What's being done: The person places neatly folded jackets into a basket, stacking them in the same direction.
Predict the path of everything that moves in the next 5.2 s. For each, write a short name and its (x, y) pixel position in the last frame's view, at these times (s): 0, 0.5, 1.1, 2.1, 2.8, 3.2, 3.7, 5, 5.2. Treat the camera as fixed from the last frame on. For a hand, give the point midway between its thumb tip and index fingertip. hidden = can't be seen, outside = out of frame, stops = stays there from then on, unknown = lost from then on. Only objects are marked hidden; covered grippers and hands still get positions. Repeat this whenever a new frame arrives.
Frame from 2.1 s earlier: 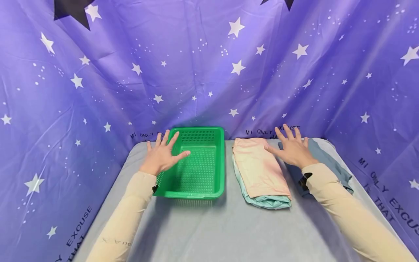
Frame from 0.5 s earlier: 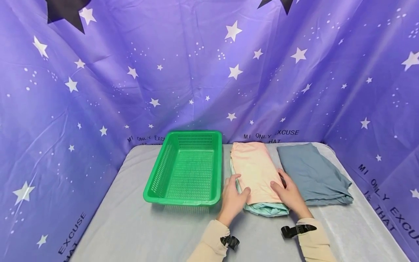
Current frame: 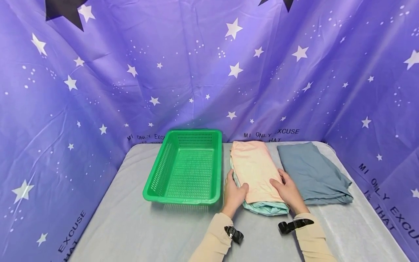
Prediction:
stack of folded pink and mint jackets: (257, 175) (256, 176) (256, 177) (257, 180) (258, 181) (260, 183) (258, 179) (243, 165) (239, 163)
left hand: (242, 177) (244, 176) (243, 178) (245, 179) (245, 177) (246, 173) (245, 169) (228, 149) (225, 146)
right hand: (279, 174) (275, 175) (274, 177) (273, 179) (275, 174) (278, 171) (278, 168) (262, 153) (259, 150)

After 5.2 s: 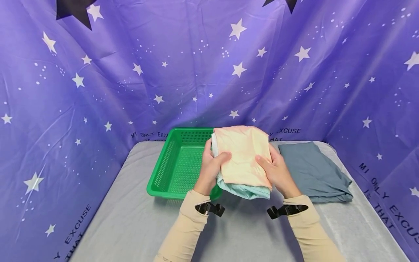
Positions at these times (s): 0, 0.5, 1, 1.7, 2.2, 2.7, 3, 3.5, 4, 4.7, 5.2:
stack of folded pink and mint jackets: (242, 160) (229, 154) (209, 154) (198, 155) (196, 152) (197, 153) (196, 154) (194, 160) (195, 166) stops
left hand: (228, 144) (216, 139) (196, 141) (187, 142) (187, 139) (188, 140) (187, 141) (186, 149) (183, 152) (192, 157) (192, 157)
right hand: (261, 148) (247, 141) (226, 143) (214, 145) (212, 142) (212, 143) (212, 144) (211, 150) (208, 160) (208, 166) (208, 167)

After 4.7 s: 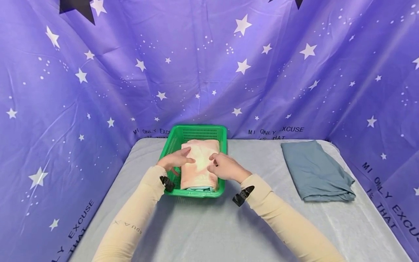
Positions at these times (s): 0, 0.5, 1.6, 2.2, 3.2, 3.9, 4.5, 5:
left hand: (195, 154) (194, 155) (198, 167) (205, 151) (250, 162) (286, 176) (304, 181) (303, 179)
right hand: (210, 164) (210, 164) (213, 171) (215, 164) (298, 169) (355, 187) (361, 177) (350, 178)

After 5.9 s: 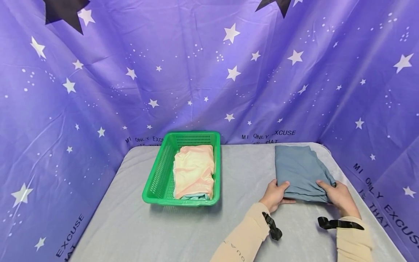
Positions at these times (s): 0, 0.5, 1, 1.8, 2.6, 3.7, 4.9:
folded blue-gray jacket: (302, 173) (300, 173) (294, 172) (282, 169) (268, 165) (248, 159) (219, 158)
left hand: (291, 180) (290, 179) (284, 177) (272, 174) (256, 169) (233, 165) (207, 161)
right hand: (329, 183) (323, 179) (317, 181) (305, 173) (290, 169) (272, 161) (241, 161)

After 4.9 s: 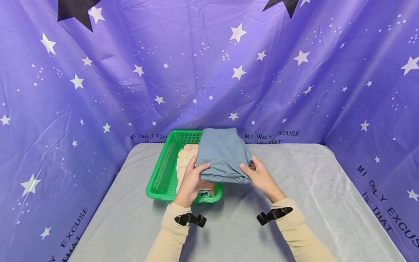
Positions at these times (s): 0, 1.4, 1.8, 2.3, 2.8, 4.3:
folded blue-gray jacket: (223, 156) (202, 156) (201, 154) (200, 155) (199, 159) (197, 164)
left hand: (211, 159) (190, 156) (187, 154) (185, 154) (189, 159) (194, 175)
right hand: (244, 159) (220, 158) (219, 158) (220, 157) (218, 164) (210, 175)

